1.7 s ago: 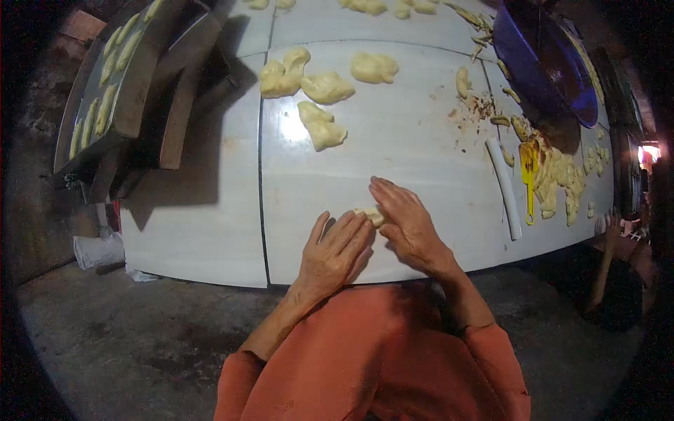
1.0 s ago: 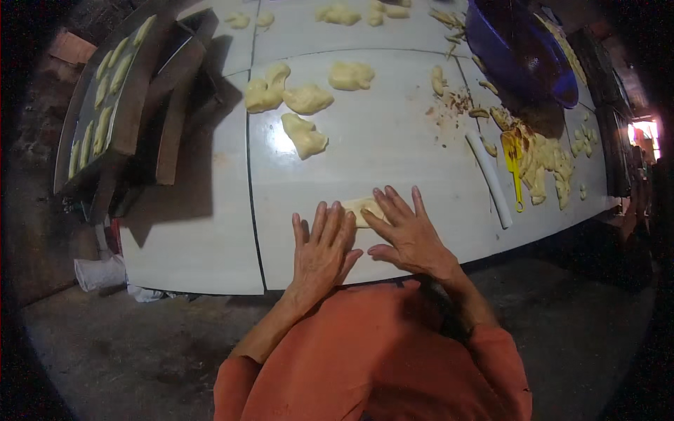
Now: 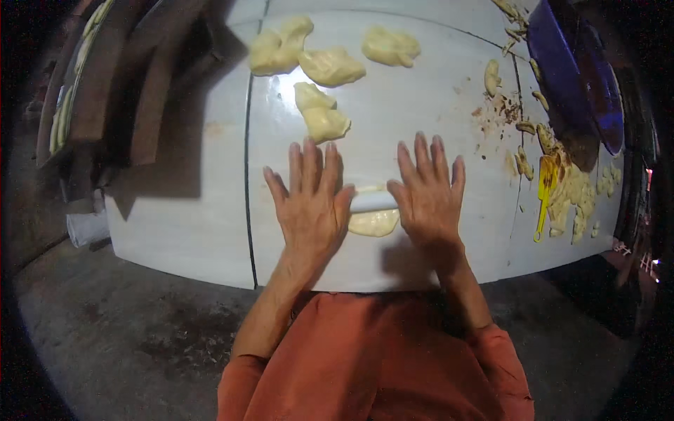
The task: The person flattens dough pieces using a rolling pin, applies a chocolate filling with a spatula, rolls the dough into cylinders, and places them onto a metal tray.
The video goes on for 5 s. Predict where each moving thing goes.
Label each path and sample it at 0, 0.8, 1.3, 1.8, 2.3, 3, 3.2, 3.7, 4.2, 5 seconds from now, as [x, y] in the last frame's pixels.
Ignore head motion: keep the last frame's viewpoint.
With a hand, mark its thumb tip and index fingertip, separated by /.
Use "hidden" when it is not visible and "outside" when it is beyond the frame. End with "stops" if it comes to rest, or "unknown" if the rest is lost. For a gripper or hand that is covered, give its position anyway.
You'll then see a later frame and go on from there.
white rolling pin: [371, 201] [376, 219] [369, 227] [372, 149] [458, 140] [458, 140] [458, 140] [458, 140] [468, 140] [451, 193]
pale dough piece: hidden hidden hidden hidden hidden [383, 155] [453, 201] [447, 204] [442, 207] [458, 213]
left hand: [349, 185]/[328, 145] [353, 206]/[347, 166] [345, 227]/[329, 189] [353, 91]/[338, 46] [376, 213]/[355, 158] [302, 129]/[312, 84] [304, 130]/[302, 86] [434, 250]/[441, 208] [447, 257]/[444, 214] [433, 167]/[418, 133]
right hand: [386, 185]/[395, 148] [387, 225]/[390, 184] [394, 236]/[389, 205] [393, 146]/[389, 108] [375, 205]/[376, 157] [390, 158]/[390, 152] [449, 209]/[456, 196] [424, 255]/[434, 201] [464, 199]/[481, 169] [459, 171]/[468, 141]

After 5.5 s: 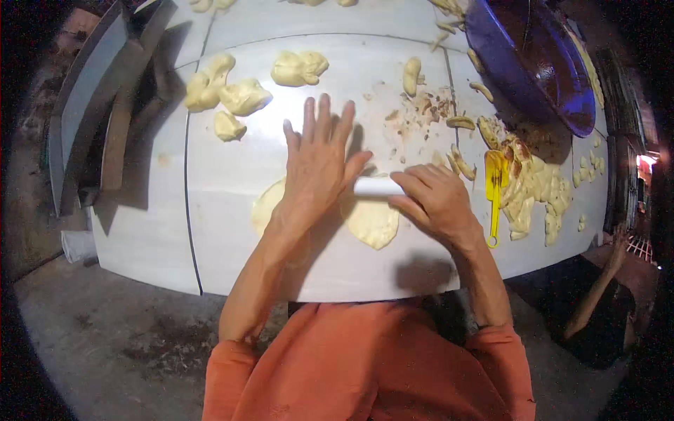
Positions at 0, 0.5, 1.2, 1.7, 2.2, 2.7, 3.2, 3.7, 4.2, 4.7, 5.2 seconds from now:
white rolling pin: [374, 186] [381, 255] [376, 170] [411, 155] stops
yellow plastic spatula: [495, 186] [495, 186] [495, 186] [495, 186] [496, 183] [542, 137] [505, 70] [514, 77] [531, 78] [442, 204] [396, 233]
pale dough piece: [268, 207] [268, 207] [268, 207] [291, 228] [283, 220] stops
left hand: [366, 149]/[345, 101] [358, 260]/[349, 226] [367, 142]/[347, 105] [295, 214]/[272, 175] [269, 240]/[237, 216] [262, 247]/[225, 232] [268, 254]/[235, 236] [268, 255]/[236, 237] [266, 252]/[231, 236] [271, 249]/[236, 230] [273, 250]/[240, 230]
right hand: [395, 212]/[394, 176] [387, 269]/[385, 245] [390, 187]/[382, 152] [292, 224]/[290, 177] [494, 200]/[511, 190] [543, 168]/[549, 153] [523, 79]/[516, 67] [524, 83]/[517, 81] [541, 84]/[534, 84] [465, 205]/[459, 197] [427, 238]/[426, 230]

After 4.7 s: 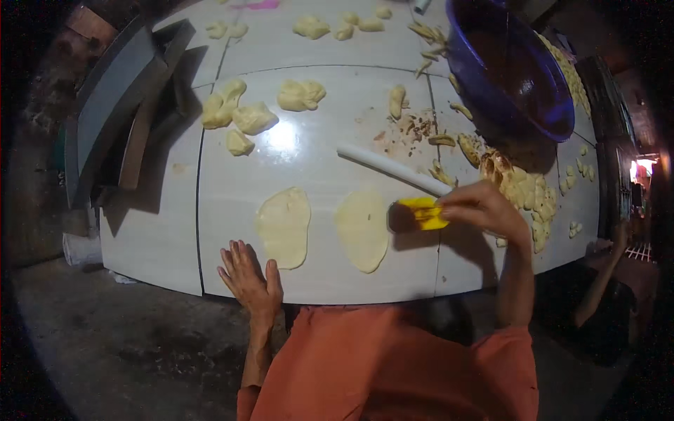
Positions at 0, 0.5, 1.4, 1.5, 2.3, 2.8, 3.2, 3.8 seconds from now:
yellow plastic spatula: [423, 213] [382, 242] [392, 236] [419, 208] [480, 93] [504, 92] [461, 112] [301, 232]
left hand: [270, 259]/[239, 240] [272, 260]/[243, 240] [273, 261]/[242, 241] [271, 260]/[240, 240] [269, 265]/[235, 249] [265, 264]/[233, 247] [276, 259]/[243, 240] [301, 272]/[272, 244]
right hand: [445, 213]/[440, 207] [413, 246]/[411, 238] [414, 245]/[415, 234] [437, 222]/[432, 214] [487, 100]/[481, 94] [512, 100]/[505, 103] [477, 117]/[473, 118] [338, 244]/[334, 233]

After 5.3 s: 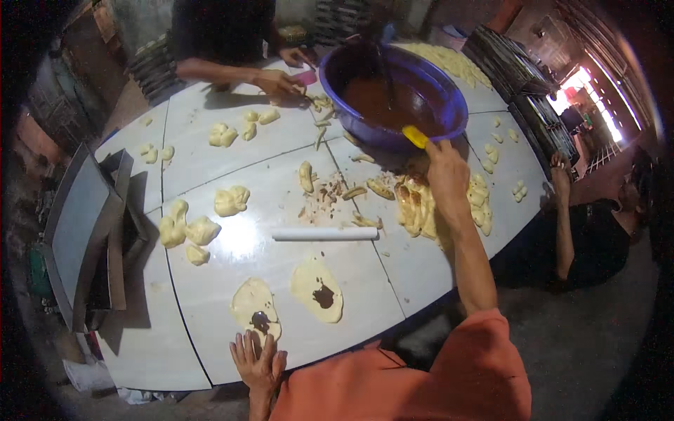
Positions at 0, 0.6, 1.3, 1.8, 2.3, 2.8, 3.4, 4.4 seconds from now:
yellow plastic spatula: [417, 138] [399, 216] hidden hidden [394, 220] [382, 248] [366, 273] [362, 276]
banana slice: [354, 193] [354, 193] [348, 195] [359, 203] [360, 270] [359, 272] hidden [357, 277]
left hand: [278, 350]/[269, 334] [276, 354]/[266, 339] [274, 354]/[261, 339] [272, 353]/[260, 338] [293, 332]/[289, 317] [354, 278]/[350, 268] [357, 274]/[348, 272] [353, 275]/[347, 277]
right hand: [437, 149]/[433, 136] [404, 226]/[410, 219] [354, 196]/[358, 191] [364, 206]/[365, 199] [392, 257]/[402, 245] [395, 274]/[398, 263] [379, 297]/[381, 282] [376, 300]/[375, 285]

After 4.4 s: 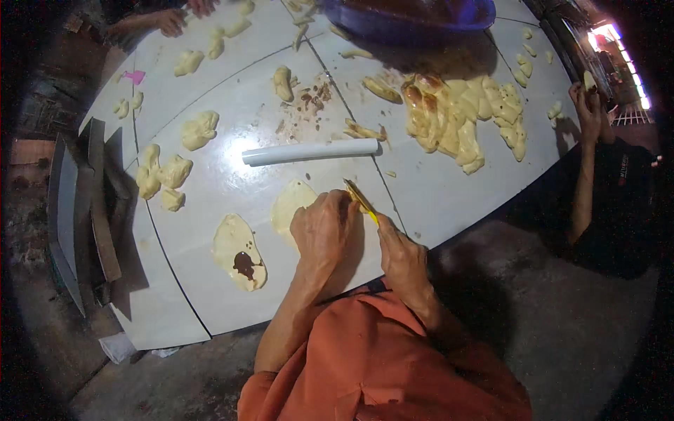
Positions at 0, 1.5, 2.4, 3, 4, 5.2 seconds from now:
yellow plastic spatula: [363, 203] [411, 165] stops
pale dough piece: [291, 207] [291, 207] [291, 207] [291, 207] [290, 228] [291, 218]
banana slice: [358, 203] [351, 204] [355, 210] [318, 236] hidden hidden
left hand: [352, 202]/[345, 204] [327, 222]/[323, 210] [296, 256]/[292, 247] [298, 264]/[295, 256] [306, 251]/[303, 235] [296, 233]/[293, 222]
right hand: [382, 232]/[380, 214] [425, 189]/[431, 175] [356, 215]/[357, 203] [329, 240]/[324, 229] [340, 236]/[325, 218] [332, 216]/[324, 200]

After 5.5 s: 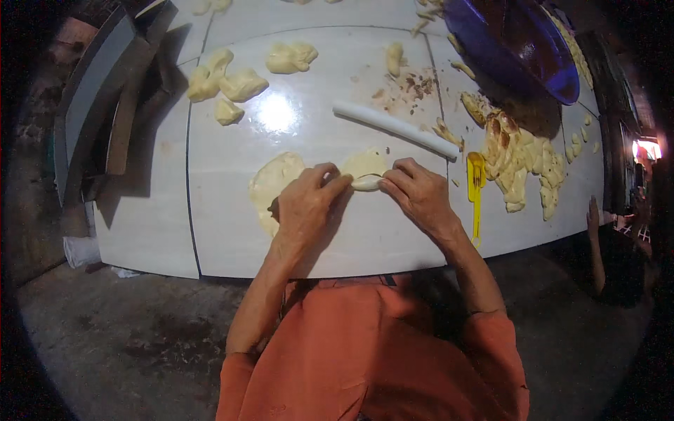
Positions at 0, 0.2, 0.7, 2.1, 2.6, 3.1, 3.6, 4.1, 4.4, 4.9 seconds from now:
yellow plastic spatula: [475, 184] [475, 184] [475, 184] [475, 184] [475, 184] [475, 184] [461, 188] [423, 209] [392, 232] [337, 243]
pale dough piece: [364, 177] [367, 176] [363, 172] [365, 166] [370, 193] [367, 190] [374, 190] stops
left hand: [347, 189]/[350, 176] [352, 195]/[356, 183] [347, 185]/[349, 173] [348, 169]/[354, 160] [351, 202]/[359, 183] [344, 197]/[354, 177] [351, 207]/[365, 183] [388, 221]/[395, 196] [375, 223]/[379, 200] [290, 222]/[288, 214]
right hand: [382, 191]/[383, 170] [386, 189]/[382, 172] [383, 180]/[381, 161] [385, 168]/[383, 154] [396, 193]/[392, 175] [388, 197]/[389, 176] [462, 212]/[472, 211] [440, 234]/[447, 232] [414, 253]/[414, 240] [378, 257]/[372, 250]

